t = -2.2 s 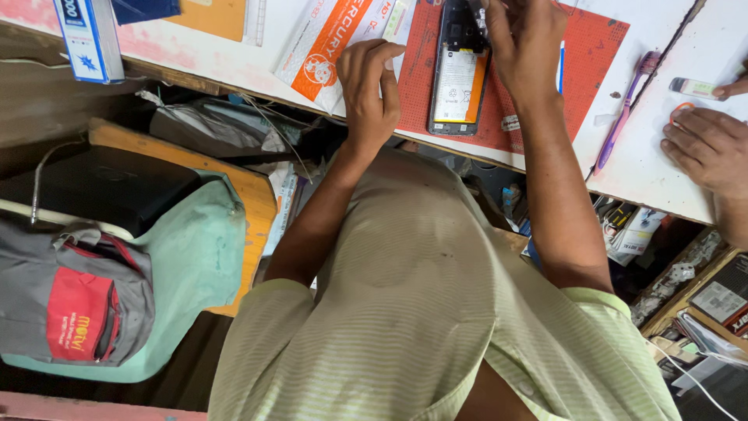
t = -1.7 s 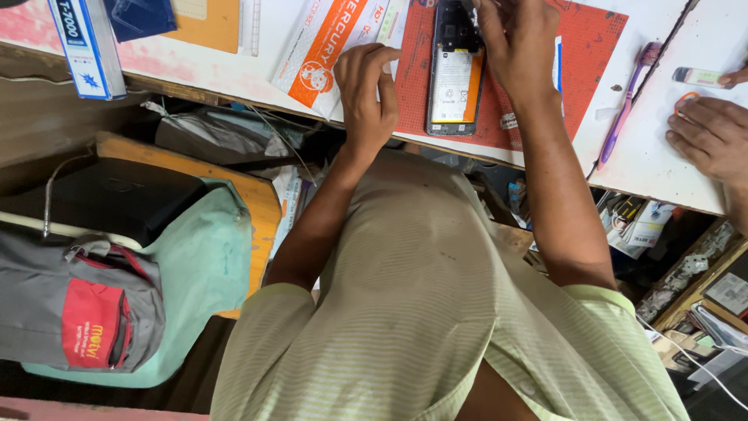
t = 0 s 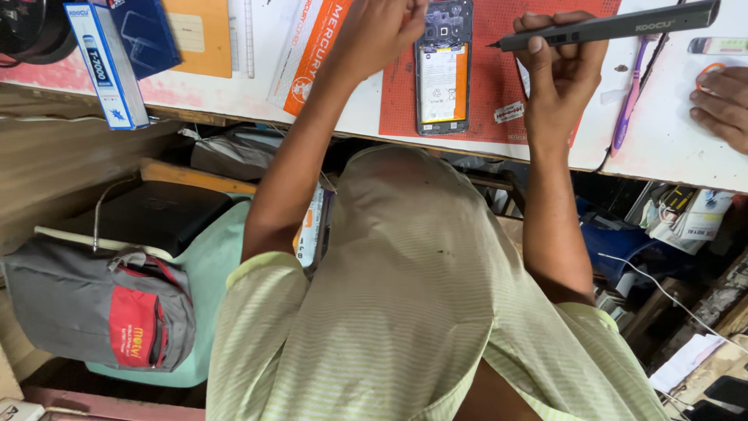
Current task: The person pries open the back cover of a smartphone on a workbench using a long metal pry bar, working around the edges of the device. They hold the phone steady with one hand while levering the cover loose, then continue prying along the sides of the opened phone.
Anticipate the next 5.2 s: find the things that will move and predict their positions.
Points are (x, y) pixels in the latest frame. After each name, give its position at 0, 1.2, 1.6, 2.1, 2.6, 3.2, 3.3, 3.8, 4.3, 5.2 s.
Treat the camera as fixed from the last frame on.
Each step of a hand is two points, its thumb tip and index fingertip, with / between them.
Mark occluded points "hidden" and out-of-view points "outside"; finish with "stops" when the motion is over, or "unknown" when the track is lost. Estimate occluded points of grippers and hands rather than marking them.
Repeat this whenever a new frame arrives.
dark grey pen-shaped electric screwdriver: (608, 28) (580, 110) (580, 114) (578, 113) (474, 17) (478, 12) (482, 10) (479, 12) (480, 9) (465, 11)
right hand: (537, 39)/(559, 20) (495, 104)/(526, 88) (494, 106)/(526, 90) (491, 105)/(523, 89) (460, 24)/(484, 4) (440, 33)/(448, 12) (438, 33)/(447, 13) (439, 35)/(445, 15) (439, 33)/(446, 16) (437, 38)/(441, 20)

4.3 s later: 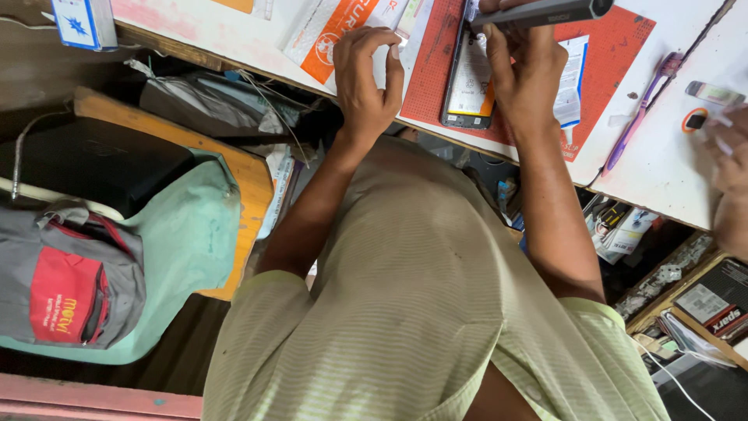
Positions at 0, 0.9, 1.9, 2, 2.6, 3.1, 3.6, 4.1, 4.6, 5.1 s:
dark grey pen-shaped electric screwdriver: (543, 12) (527, 9) (622, 190) (599, 176) (619, 197) (606, 191) (598, 182) (638, 230) (638, 229) (627, 129)
white and blue glue tube: (570, 82) (570, 82) (554, 94) (553, 94) (633, 89) stops
left hand: (394, 50)/(391, 37) (396, 49)/(395, 34) (539, 64)/(532, 52) (537, 71)/(532, 51) (588, 44)/(580, 34) (517, 62)/(515, 63) (515, 108)/(522, 97) (512, 146)/(508, 136) (521, 152)/(515, 144) (497, 81)/(504, 81)
right hand: (492, 26)/(507, 10) (489, 31)/(501, 13) (592, 175)/(604, 170) (567, 170)/(573, 162) (594, 185)/(602, 180) (580, 182)/(588, 176) (570, 174)/(582, 165) (579, 197)/(605, 194) (578, 197)/(608, 191) (553, 106)/(585, 99)

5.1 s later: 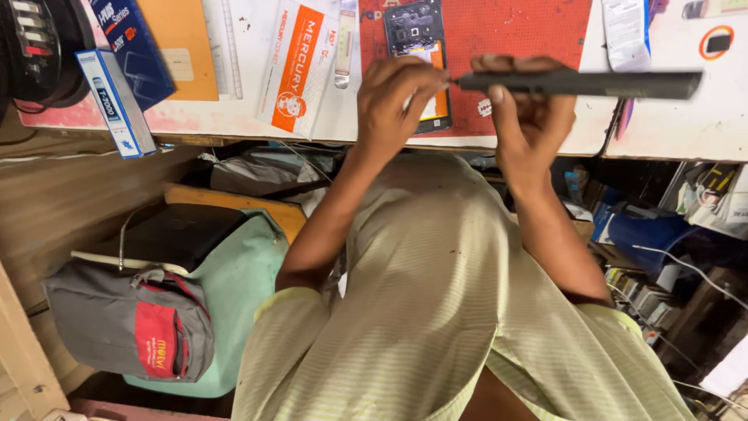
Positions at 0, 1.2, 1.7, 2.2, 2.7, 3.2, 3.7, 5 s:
dark grey pen-shaped electric screwdriver: (579, 83) outside outside outside outside outside outside (668, 146)
left hand: (435, 81)/(438, 79) (392, 12)/outside (406, 29)/(419, 4) (386, 16)/outside (337, 82)/(332, 70) (339, 78)/(332, 67) (340, 77)/(334, 64) unknown
right hand: (495, 86)/(520, 69) outside (461, 9)/outside (455, 14)/outside (447, 15)/outside (451, 10)/outside (455, 14)/outside (623, 144)/(639, 129)

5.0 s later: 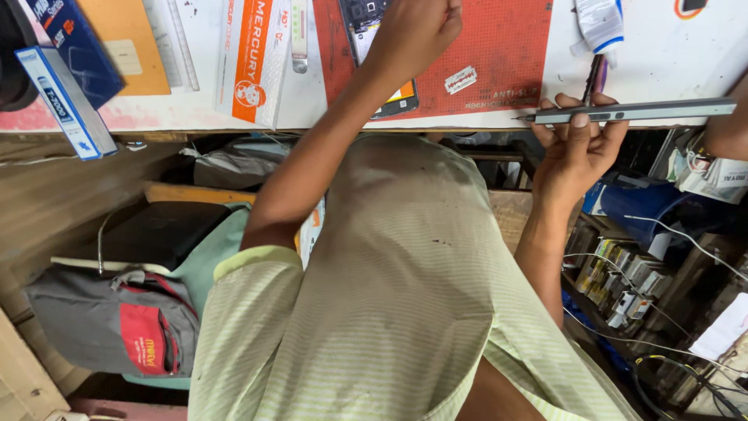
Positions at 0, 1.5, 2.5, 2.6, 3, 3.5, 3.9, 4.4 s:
dark grey pen-shaped electric screwdriver: (629, 112) (569, 173) (486, 117) (478, 114) (474, 112) (468, 113) (468, 106) (476, 97)
right hand: (583, 114)/(601, 97) (486, 154)/(522, 139) (434, 118)/(448, 97) (432, 115)/(444, 93) (431, 114)/(442, 92) (427, 116)/(437, 96) (428, 113)/(434, 92) (433, 105)/(441, 89)

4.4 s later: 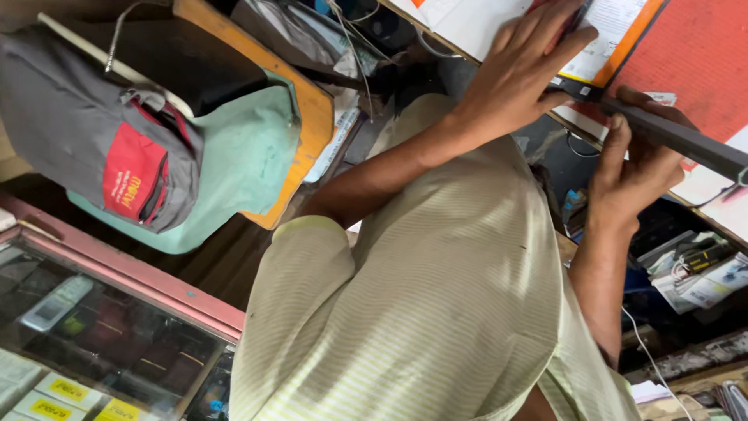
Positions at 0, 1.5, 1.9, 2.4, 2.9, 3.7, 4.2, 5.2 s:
dark grey pen-shaped electric screwdriver: (678, 138) (728, 260) (717, 253) (701, 218) (685, 212) (681, 204) (679, 187) (655, 134)
left hand: (568, 102)/(590, 28) (708, 34)/(713, 27) (686, 66)/(699, 68) (602, 143)/(600, 143) (597, 145)/(593, 145) (589, 144)/(584, 144) (577, 137)/(583, 130) (537, 95)/(575, 96)
right hand: (620, 118)/(645, 106) (694, 231)/(711, 228) (692, 230)/(710, 228) (661, 198)/(697, 194) (641, 194)/(678, 186) (634, 188)/(671, 179) (627, 173)/(664, 162) (599, 120)/(637, 105)

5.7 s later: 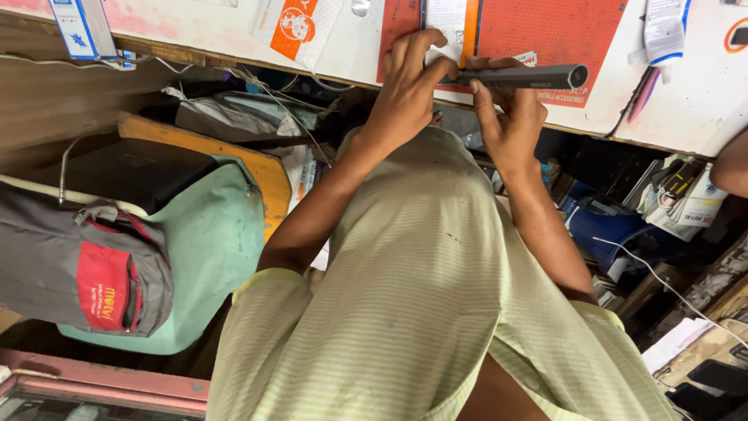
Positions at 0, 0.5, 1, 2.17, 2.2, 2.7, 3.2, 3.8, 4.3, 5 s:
dark grey pen-shaped electric screwdriver: (522, 77) (518, 81) (521, 75) (613, 59) (627, 63) (641, 156) (640, 156) (610, 110) (581, 112) (575, 39)
left hand: (427, 83)/(450, 73) (387, 45)/(401, 20) (379, 17)/outside (398, 9)/outside (410, 9)/outside unknown
right hand: (477, 82)/(495, 60) (474, 85)/(490, 65) (473, 82)/(488, 63) (536, 71)/(554, 52) (553, 73)/(571, 55) (597, 144)/(608, 135) (597, 144)/(606, 134) (529, 114)/(546, 95) (502, 114)/(522, 95) (490, 60)/(506, 48)

